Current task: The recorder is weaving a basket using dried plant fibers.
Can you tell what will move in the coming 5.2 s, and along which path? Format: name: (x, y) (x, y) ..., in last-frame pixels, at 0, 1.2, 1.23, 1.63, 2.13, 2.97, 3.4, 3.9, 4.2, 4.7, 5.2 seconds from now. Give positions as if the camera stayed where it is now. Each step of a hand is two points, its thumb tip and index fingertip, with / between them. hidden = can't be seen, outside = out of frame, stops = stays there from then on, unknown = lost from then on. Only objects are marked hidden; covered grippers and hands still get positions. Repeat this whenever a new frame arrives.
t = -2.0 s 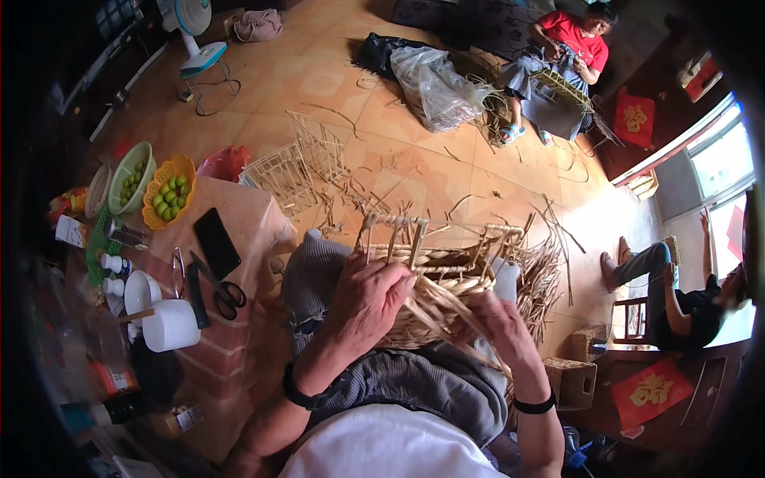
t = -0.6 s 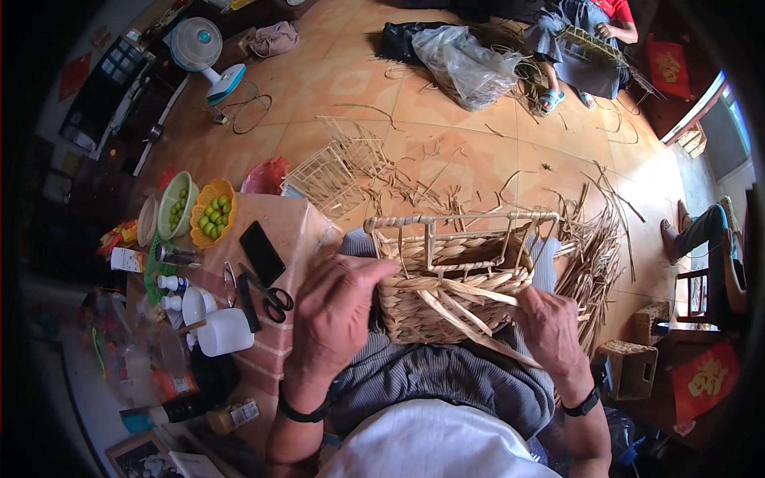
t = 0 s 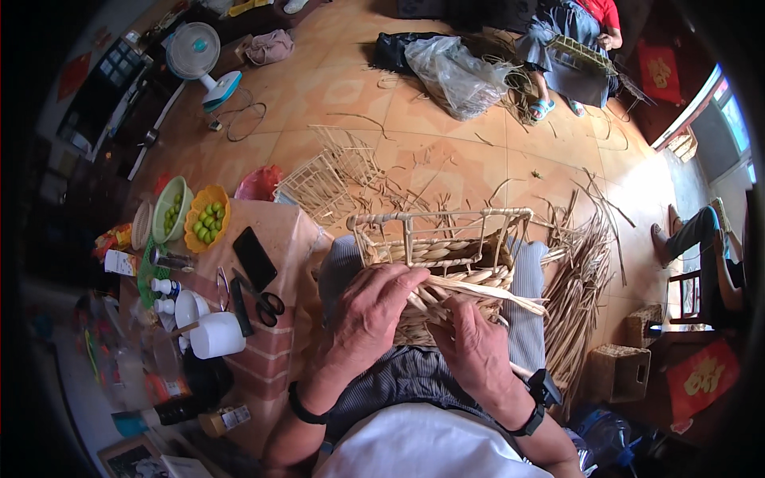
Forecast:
left hand: (402, 302)/(423, 271) (410, 302)/(429, 266) (410, 302)/(428, 265) (412, 306)/(427, 267) (412, 302)/(417, 276) (423, 293)/(422, 275) (419, 304)/(437, 274) (435, 306)/(441, 276) (426, 317)/(445, 290) (333, 289)/(339, 275) (350, 279)/(353, 273)
right hand: (431, 332)/(448, 305) (442, 275)/(464, 276) (443, 275)/(465, 276) (458, 293)/(473, 289) (445, 283)/(449, 274) (479, 380)/(468, 337) (503, 220)/(495, 208) (447, 271)/(454, 271) (450, 283)/(463, 284) (444, 275)/(440, 268) (437, 233)/(429, 227)

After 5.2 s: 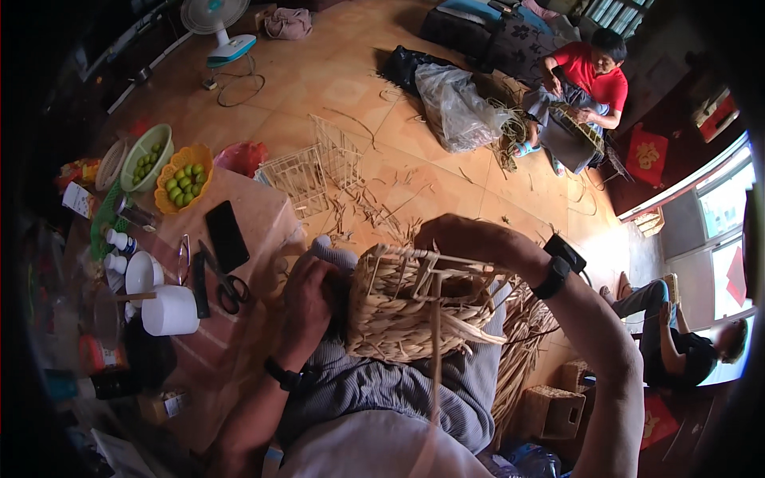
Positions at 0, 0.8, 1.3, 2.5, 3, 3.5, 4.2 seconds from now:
left hand: (328, 282)/(333, 276) (328, 281)/(332, 277) (328, 278)/(333, 274) (415, 315)/(438, 283) (421, 325)/(442, 291) (436, 313)/(468, 277) (424, 296)/(444, 286)
right hand: (435, 258)/(425, 251) (441, 202)/(431, 197) (435, 185)/(431, 199) (462, 286)/(437, 276) (452, 303)/(430, 301) (454, 298)/(421, 282) (440, 318)/(447, 298)

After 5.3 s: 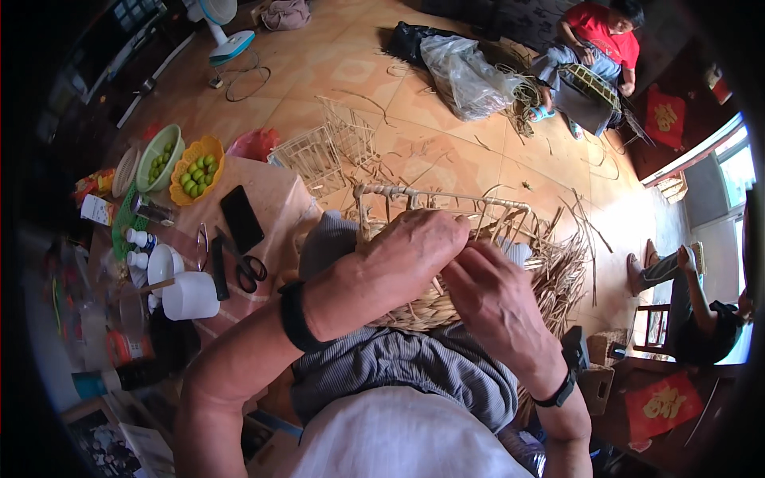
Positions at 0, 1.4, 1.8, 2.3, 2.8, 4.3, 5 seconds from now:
left hand: (439, 250)/(464, 230) (425, 247)/(444, 238) (431, 247)/(454, 234) (437, 240)/(458, 224) (434, 251)/(458, 230) (440, 253)/(453, 244) (433, 256)/(459, 230)
right hand: (454, 282)/(447, 263) (513, 280)/(527, 262) (452, 303)/(463, 286) (439, 301)/(434, 302) (464, 265)/(469, 257) (462, 264)/(482, 270) (457, 277)/(470, 287)

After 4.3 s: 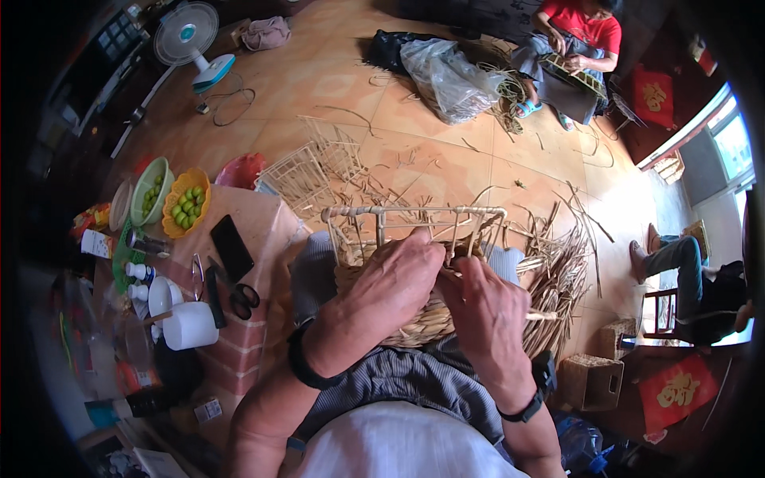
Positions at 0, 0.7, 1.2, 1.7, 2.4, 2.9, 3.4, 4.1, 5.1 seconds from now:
left hand: (421, 271)/(434, 261) (412, 276)/(437, 247) (418, 289)/(441, 260) (367, 288)/(378, 275) (313, 275)/(317, 260) (319, 275)/(322, 264) (319, 273)/(322, 262) (438, 278)/(433, 249) (434, 277)/(448, 247)
right hand: (445, 280)/(466, 285) (441, 294)/(455, 303) (519, 223)/(522, 213) (445, 273)/(422, 263) (452, 257)/(443, 248) (433, 241)/(426, 238) (439, 195)/(441, 188) (534, 216)/(535, 197) (463, 290)/(463, 276)

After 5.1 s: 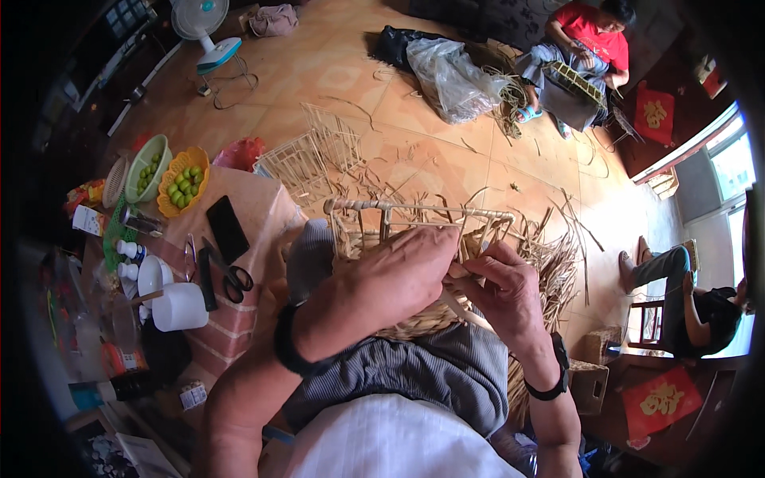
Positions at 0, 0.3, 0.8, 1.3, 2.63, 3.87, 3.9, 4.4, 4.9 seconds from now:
left hand: (434, 268)/(449, 239) (425, 270)/(438, 260) (429, 246)/(427, 233) (434, 242)/(430, 233) (432, 246)/(440, 234) (456, 244)/(446, 229) (454, 247)/(446, 229) (442, 254)/(436, 246) (446, 255)/(428, 250)
right hand: (461, 282)/(462, 268) (457, 294)/(458, 278) (448, 316)/(451, 302) (544, 335)/(546, 314) (476, 323)/(479, 312) (467, 232)/(468, 223) (467, 234)/(468, 226) (476, 255)/(487, 238) (478, 291)/(486, 279)

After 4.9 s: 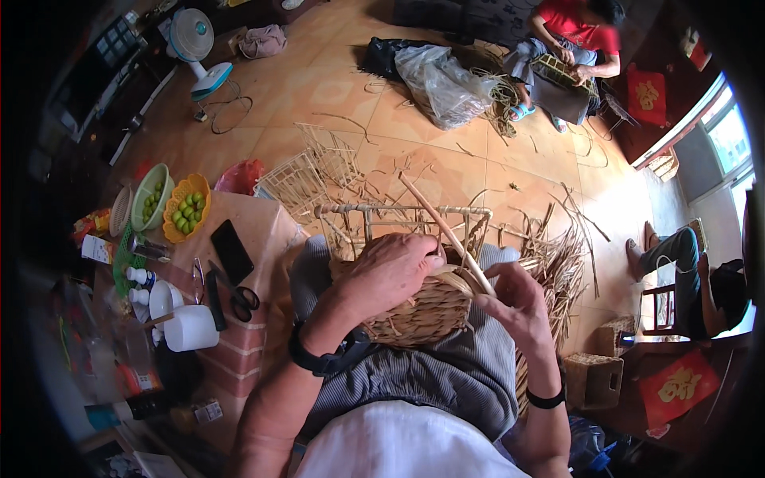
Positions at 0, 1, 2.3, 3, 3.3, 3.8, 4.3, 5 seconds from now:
partly woven fiber basket: (404, 281) (402, 269) (400, 275) (405, 272) (401, 272) (397, 271) (412, 231) (439, 262)
left hand: (443, 261)/(426, 258) (438, 281)/(463, 253) (461, 279)/(463, 236) (465, 281)/(455, 267) (472, 293)/(463, 262) (479, 270)/(445, 267) (541, 283)/(501, 297) (411, 240)/(399, 245)
right hand: (478, 295)/(485, 282) (476, 318)/(488, 292) (499, 222)/(495, 214) (478, 244)/(484, 232) (498, 250)/(500, 239) (509, 243)/(487, 273) (592, 275)/(548, 272) (423, 299)/(417, 297)

